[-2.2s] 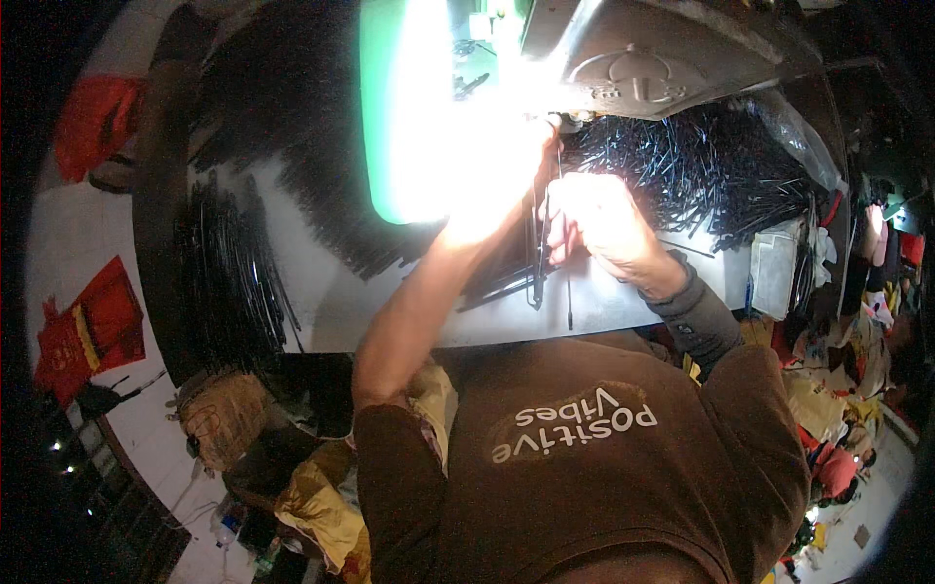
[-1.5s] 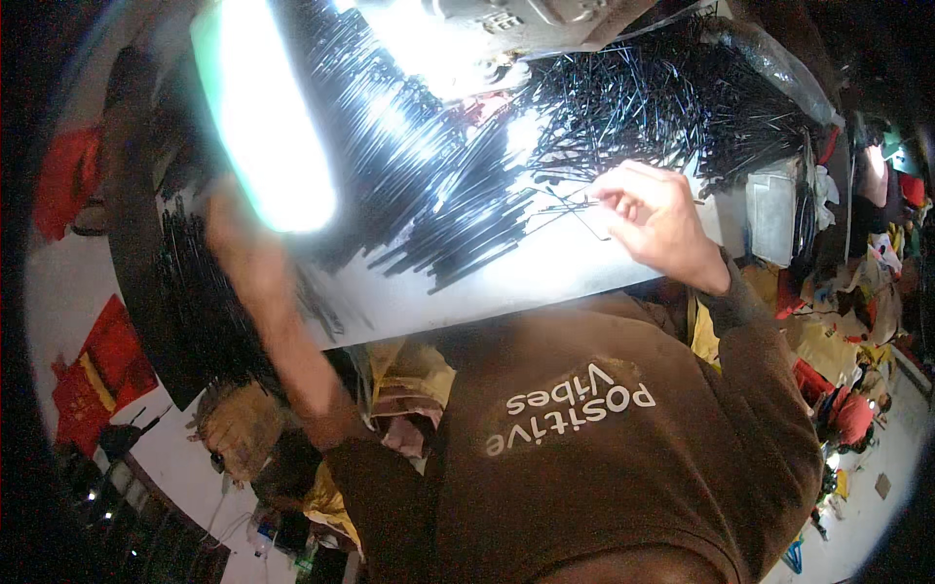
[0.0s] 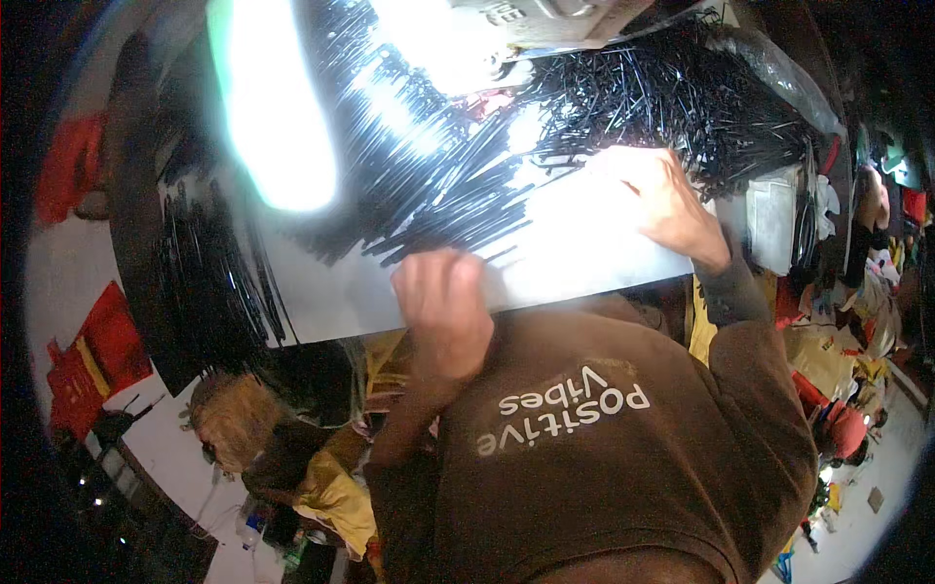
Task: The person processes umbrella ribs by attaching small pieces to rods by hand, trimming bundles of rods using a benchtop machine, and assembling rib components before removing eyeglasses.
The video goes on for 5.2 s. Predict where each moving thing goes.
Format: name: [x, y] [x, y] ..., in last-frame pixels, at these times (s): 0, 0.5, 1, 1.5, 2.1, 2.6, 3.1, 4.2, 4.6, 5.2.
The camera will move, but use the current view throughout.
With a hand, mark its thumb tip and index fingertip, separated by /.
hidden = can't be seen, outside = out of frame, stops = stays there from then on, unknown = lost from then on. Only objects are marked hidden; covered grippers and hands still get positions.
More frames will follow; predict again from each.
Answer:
short black rib piece: hidden hidden hidden hidden hidden hidden hidden [517, 187] [564, 211] [529, 108]
left hand: [468, 264]/[474, 253] [448, 113]/[454, 87] [456, 113]/[470, 84] [465, 94]/[484, 66] [464, 101]/[483, 73] [470, 101]/[484, 71] [470, 104]/[485, 74] [383, 117]/[378, 106] [368, 104]/[366, 89] [454, 126]/[451, 85]
right hand: [599, 182]/[589, 168] [503, 141]/[494, 125] [504, 108]/[492, 106] [508, 91]/[495, 96] [504, 88]/[498, 90] [505, 89]/[497, 90] [505, 91]/[496, 91] [559, 208]/[547, 200] [564, 217]/[562, 205] [503, 137]/[501, 125]

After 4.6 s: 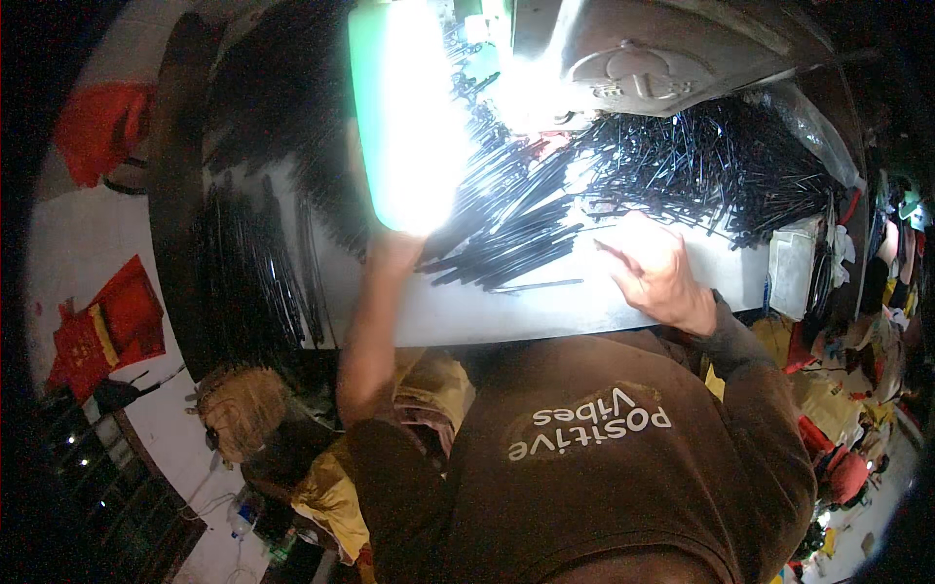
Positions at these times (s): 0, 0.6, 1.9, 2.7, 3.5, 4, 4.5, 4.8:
black umbrella rib assembly: hidden [543, 129] [570, 142] [526, 165] [552, 123] [557, 120] [566, 127] [545, 138]
short black rib piece: [608, 248] [587, 151] [599, 141] hidden hidden hidden hidden hidden
left hand: [440, 127]/[441, 113] [519, 160]/[522, 122] [532, 169]/[551, 122] [496, 211]/[495, 217] [471, 121]/[494, 117] [482, 119]/[501, 114] [468, 121]/[462, 120] [463, 105]/[477, 105]
right hand: [607, 254]/[606, 243] [561, 175]/[560, 164] [576, 160]/[571, 154] [574, 173]/[542, 151] [638, 134]/[611, 110] [641, 138]/[617, 112] [641, 146]/[605, 138] [741, 180]/[734, 165]

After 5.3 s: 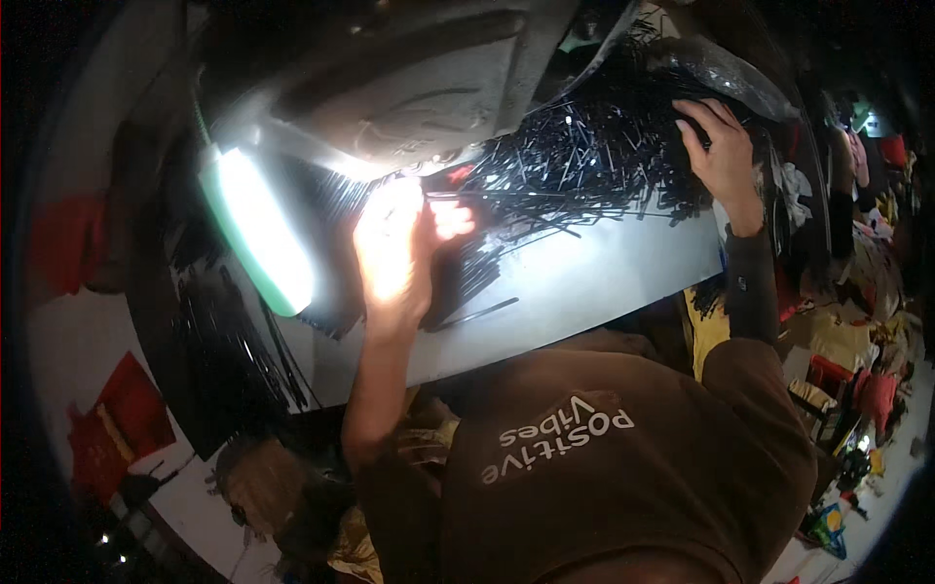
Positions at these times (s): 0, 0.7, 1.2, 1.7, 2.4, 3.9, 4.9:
black umbrella rib assembly: [475, 197] [470, 274] [462, 281] [457, 285] [449, 290] [470, 282] [228, 333]
left hand: [414, 198]/[426, 184] [427, 203]/[437, 196] [458, 185]/[454, 181] [459, 182]/[440, 159] [460, 175]/[453, 173] [452, 165]/[456, 155] [262, 350]/[214, 347]
right hand: [685, 121]/[682, 108] [570, 143]/[565, 129] [471, 172]/[469, 171] [470, 169]/[468, 171] [472, 154]/[468, 168] [480, 202]/[476, 240] [457, 307]/[450, 317]

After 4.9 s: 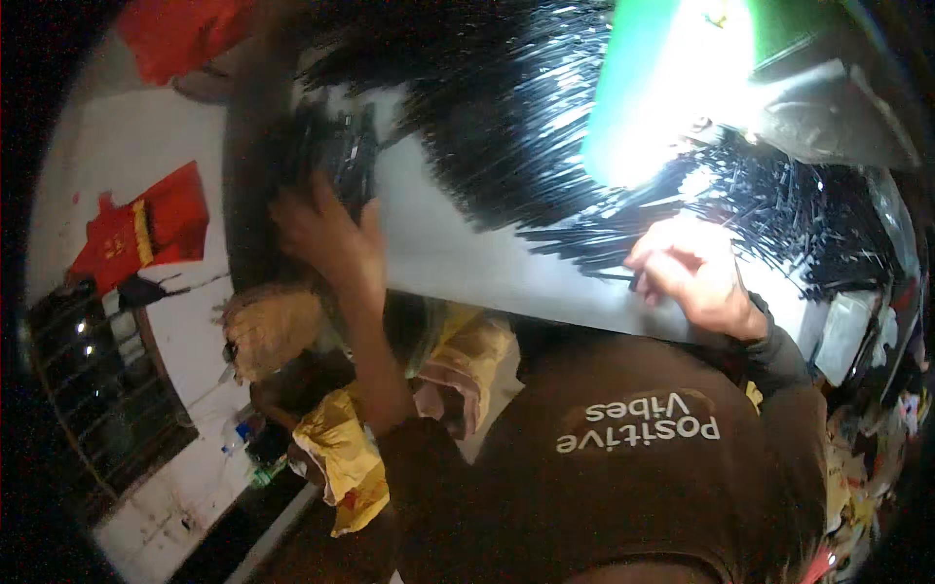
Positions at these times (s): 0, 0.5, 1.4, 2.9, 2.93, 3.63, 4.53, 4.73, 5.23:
metal-framed eyeglasses: hidden hidden [738, 426] [624, 362] [628, 349] [624, 358] [612, 331] [628, 337] [640, 341]
left hand: [374, 197]/[320, 171] outside [695, 354]/[705, 370] [558, 316]/[576, 324] [562, 314]/[580, 321] [564, 304]/[583, 309] [562, 295]/[581, 302] [564, 297]/[580, 305] [579, 297]/[597, 304]
right hand: [651, 265]/[635, 269] [795, 507]/[781, 522] [808, 440]/[786, 439] [746, 427]/[731, 395] [753, 424]/[738, 391] [797, 449]/[801, 388] [823, 440]/[831, 351] [829, 437]/[835, 340] [805, 388]/[787, 274]

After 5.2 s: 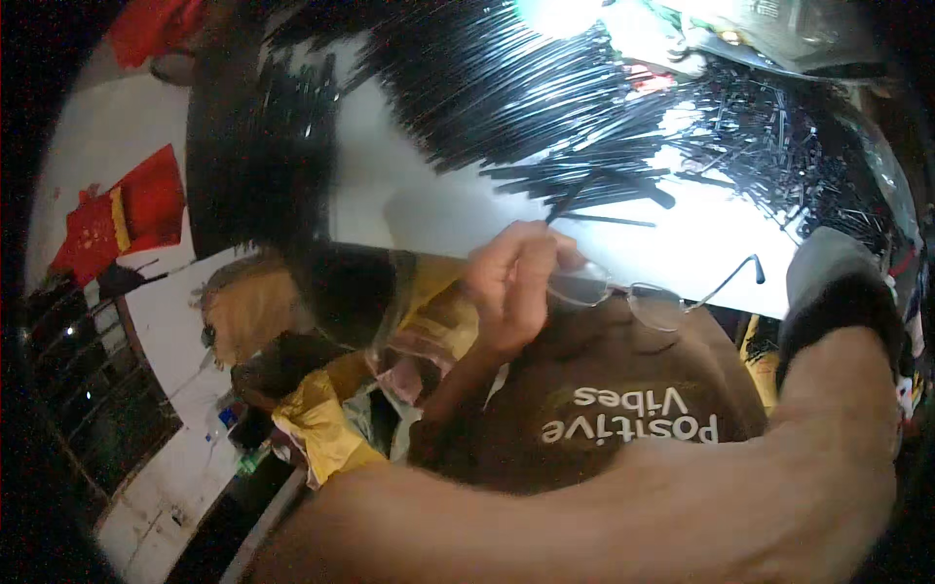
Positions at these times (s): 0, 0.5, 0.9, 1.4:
metal-framed eyeglasses: [619, 288] [622, 287] [609, 280] [652, 293]
left hand: [545, 237]/[567, 246] [536, 231]/[557, 240] [507, 243]/[536, 248] [453, 334]/[483, 257]
right hand: [831, 323]/[789, 191] [786, 268]/[715, 139] [706, 297]/[696, 218] [789, 344]/[793, 314]

